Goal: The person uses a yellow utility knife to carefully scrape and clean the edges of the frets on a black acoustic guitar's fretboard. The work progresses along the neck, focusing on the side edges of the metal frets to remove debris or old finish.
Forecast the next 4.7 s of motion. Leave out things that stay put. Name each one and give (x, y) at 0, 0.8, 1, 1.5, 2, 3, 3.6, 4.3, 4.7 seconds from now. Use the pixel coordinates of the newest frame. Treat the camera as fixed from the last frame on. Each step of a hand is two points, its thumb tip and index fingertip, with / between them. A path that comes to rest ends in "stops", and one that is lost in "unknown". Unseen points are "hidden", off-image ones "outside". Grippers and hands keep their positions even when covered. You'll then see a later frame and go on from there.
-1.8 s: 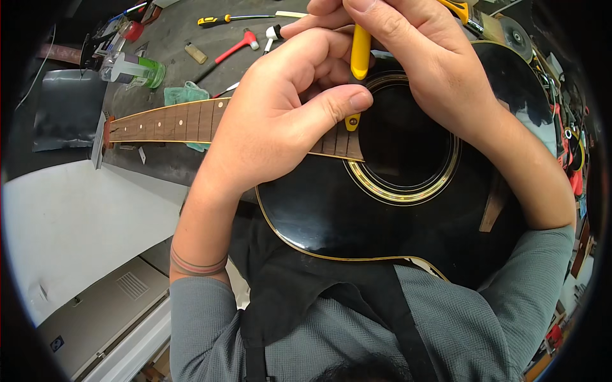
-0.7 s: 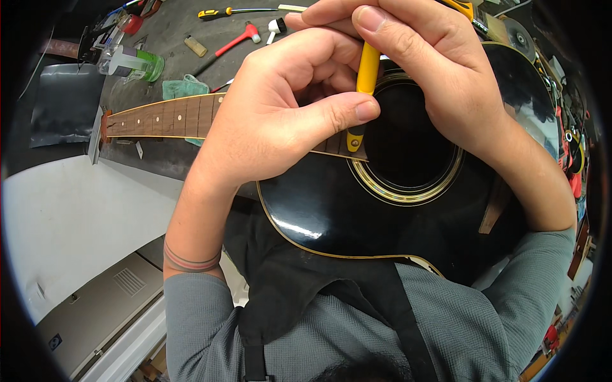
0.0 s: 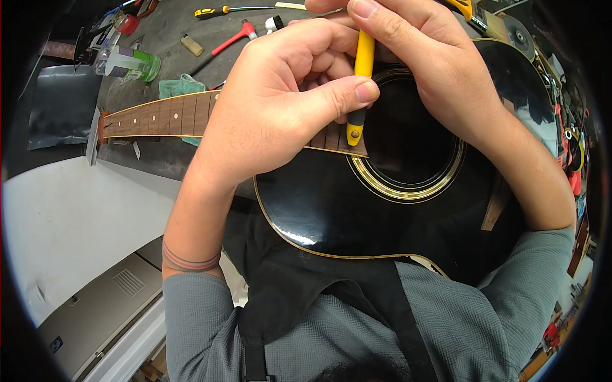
yellow and black utility knife: (363, 74) (366, 77) (363, 74) (361, 65) (366, 76) (359, 61) (364, 72) stops
left hand: (378, 86)/(373, 42) (371, 91)/(365, 61) (367, 86)/(364, 60) (363, 75)/(354, 35) (370, 96)/(364, 60) (367, 74)/(362, 42) (358, 86)/(353, 51) (366, 82)/(362, 59) (378, 87)/(370, 50)
right hand: (357, 1)/(318, 6) (374, 4)/(314, 19) (359, 4)/(324, 30) outside/(310, 3) outside/(314, 17) outside/(315, 3) (388, 4)/(322, 6) (372, 1)/(335, 19) (373, 2)/(324, 3)

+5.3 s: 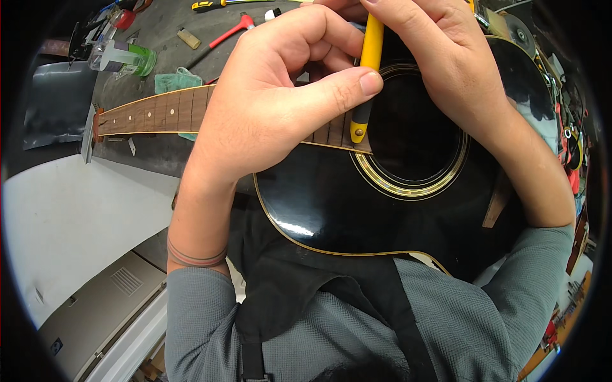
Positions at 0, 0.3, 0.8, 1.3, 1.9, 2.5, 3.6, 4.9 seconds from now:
yellow and black utility knife: (370, 63) (368, 57) (278, 25) (267, 21) (327, 54) (350, 72) (321, 156) (333, 161)
left hand: (369, 80)/(366, 57) (372, 67)/(371, 52) outside (287, 42)/outside (350, 112)/(343, 54) (358, 135)/(351, 79) (353, 129)/(356, 106) (352, 134)/(365, 116)
right hand: outside/(331, 10) outside/(333, 5) (346, 72)/(312, 13) (369, 150)/(327, 62) (369, 160)/(320, 71) (358, 160)/(322, 62) (371, 144)/(331, 47) (390, 50)/(381, 7)

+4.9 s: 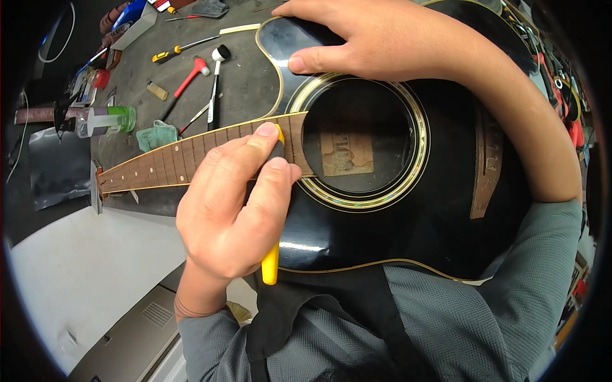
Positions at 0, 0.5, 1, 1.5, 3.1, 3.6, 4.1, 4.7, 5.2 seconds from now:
yellow and black utility knife: (273, 199) (277, 200) (280, 199) (273, 202) (233, 101) (250, 100) (271, 97) (261, 70) (250, 58)
left hand: (295, 164)/(284, 153) (274, 173)/(288, 168) (273, 175)/(292, 165) (281, 173)/(285, 158) (265, 131)/(242, 63) (279, 131)/(261, 65) (294, 139)/(270, 84) (282, 99)/(261, 52) (276, 83)/(253, 36)
right hand: (304, 70)/(299, 20) (308, 73)/(299, 21) (306, 73)/(300, 20) (304, 70)/(297, 20) (304, 60)/(278, 9) (286, 77)/(282, 5) (288, 74)/(290, 5) (291, 76)/(290, 8) (299, 72)/(296, 12)

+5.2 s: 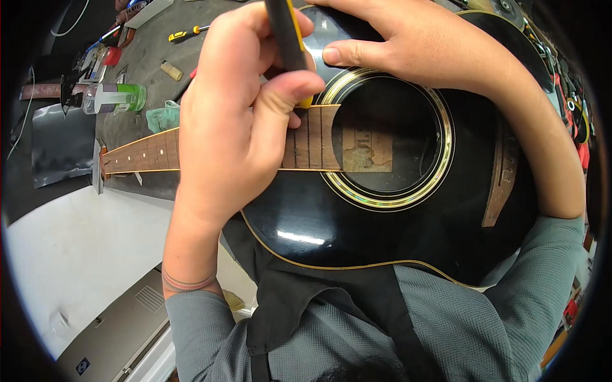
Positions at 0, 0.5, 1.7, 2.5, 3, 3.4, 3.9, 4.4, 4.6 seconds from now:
yellow and black utility knife: (289, 40) (308, 195) (301, 218) (272, 67) (301, 74) (300, 75) (298, 89) stops
left hand: (315, 69)/(295, 18) (313, 153)/(308, 154) (311, 194)/(314, 186) (287, 99)/(283, 57) (316, 116)/(305, 78) (329, 122)/(316, 95) (321, 117)/(310, 77) (313, 95)/(311, 84) (312, 83)/(313, 82)
right hand: (334, 61)/(331, 2) (338, 60)/(335, 8) (340, 54)/outside (329, 81)/(298, 51) (317, 47)/(288, 30) outside/(209, 10) (233, 14)/(217, 47) (238, 19)/(223, 50) (227, 17)/(220, 50)

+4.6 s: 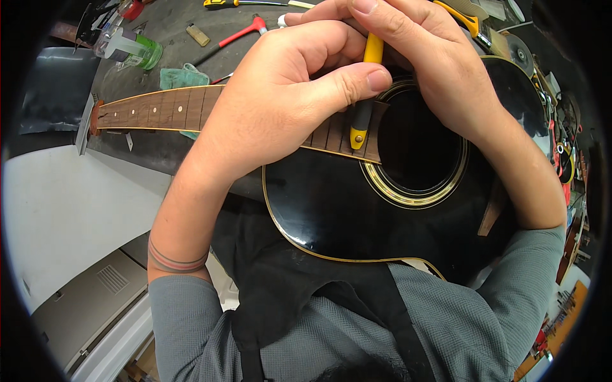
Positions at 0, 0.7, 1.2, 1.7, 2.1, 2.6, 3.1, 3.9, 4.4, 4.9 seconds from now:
yellow and black utility knife: (369, 76) (373, 72) (369, 73) (289, 29) (312, 53) (347, 72) (342, 69) (364, 34) (353, 163) (346, 176)
left hand: (383, 78)/(373, 78) (386, 75)/(379, 67) (382, 75)/(370, 81) outside/(312, 2) (349, 87)/(329, 31) (372, 131)/(357, 66) (368, 126)/(356, 66) (370, 85)/(373, 35) (362, 131)/(386, 116) (347, 142)/(355, 146)
right hand: outside/(309, 17) outside/(306, 0) outside/(323, 20) (363, 13)/outside (353, 52)/(350, 36) (351, 53)/(350, 38) (352, 54)/(351, 40) (361, 45)/(374, 25) (360, 45)/(376, 30) (359, 44)/(377, 34)

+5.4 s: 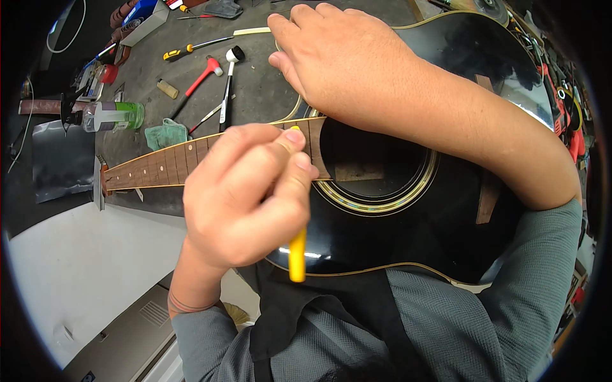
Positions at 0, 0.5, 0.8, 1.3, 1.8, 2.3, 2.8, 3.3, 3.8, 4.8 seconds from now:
yellow and black utility knife: (297, 201) (235, 236) (229, 123) (240, 113) (258, 114) (259, 75) (272, 162) (286, 204) (277, 200) (291, 201)
left hand: (304, 166)/(298, 159) (274, 203)/(231, 188) (273, 160)/(237, 87) (280, 152)/(248, 78) (289, 152)/(263, 103) (285, 110)/(267, 67) (291, 140)/(277, 120) (289, 165)/(282, 186) (287, 166)/(284, 160) (288, 178)/(298, 164)
right hand: (288, 63)/(306, 42) (288, 62)/(303, 37) (290, 58)/(301, 32) (289, 59)/(297, 29) (287, 58)/(298, 30) (292, 63)/(307, 39) (288, 64)/(304, 39) (291, 67)/(308, 40) (288, 65)/(303, 36) (289, 60)/(291, 26)

